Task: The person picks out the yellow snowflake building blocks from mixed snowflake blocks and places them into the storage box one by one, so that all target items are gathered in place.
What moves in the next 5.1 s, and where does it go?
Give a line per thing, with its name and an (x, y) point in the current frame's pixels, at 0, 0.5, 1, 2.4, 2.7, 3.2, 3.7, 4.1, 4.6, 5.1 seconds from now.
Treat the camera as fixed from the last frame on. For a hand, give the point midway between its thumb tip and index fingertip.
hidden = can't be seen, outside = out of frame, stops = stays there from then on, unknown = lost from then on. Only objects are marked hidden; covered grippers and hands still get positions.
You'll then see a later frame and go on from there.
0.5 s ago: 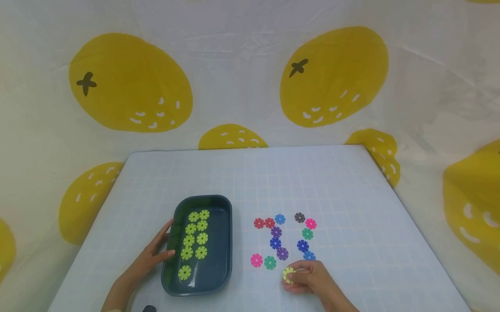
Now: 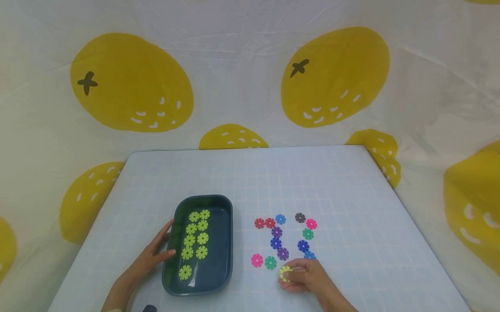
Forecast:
yellow snowflake block: (286, 274) (280, 272) (276, 270) (263, 269) (259, 268) (251, 265) (244, 265) (238, 262) (227, 261) (222, 262)
right hand: (284, 276) (279, 274) (273, 272) (259, 270) (255, 269) (248, 267) (240, 265) (235, 264) (223, 264) (217, 265)

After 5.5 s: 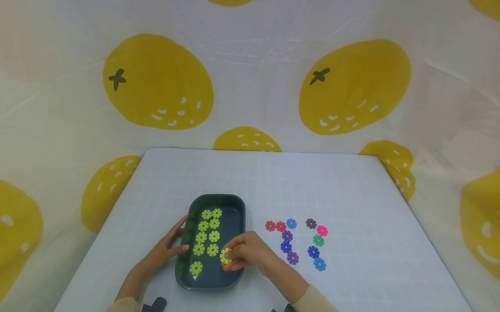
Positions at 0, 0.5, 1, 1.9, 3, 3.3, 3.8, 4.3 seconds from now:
yellow snowflake block: (226, 256) (220, 252) (217, 247) (207, 242) (202, 241) (205, 245) (211, 255) (212, 262)
right hand: (221, 257) (215, 252) (211, 248) (202, 243) (199, 244) (200, 246) (209, 258) (211, 265)

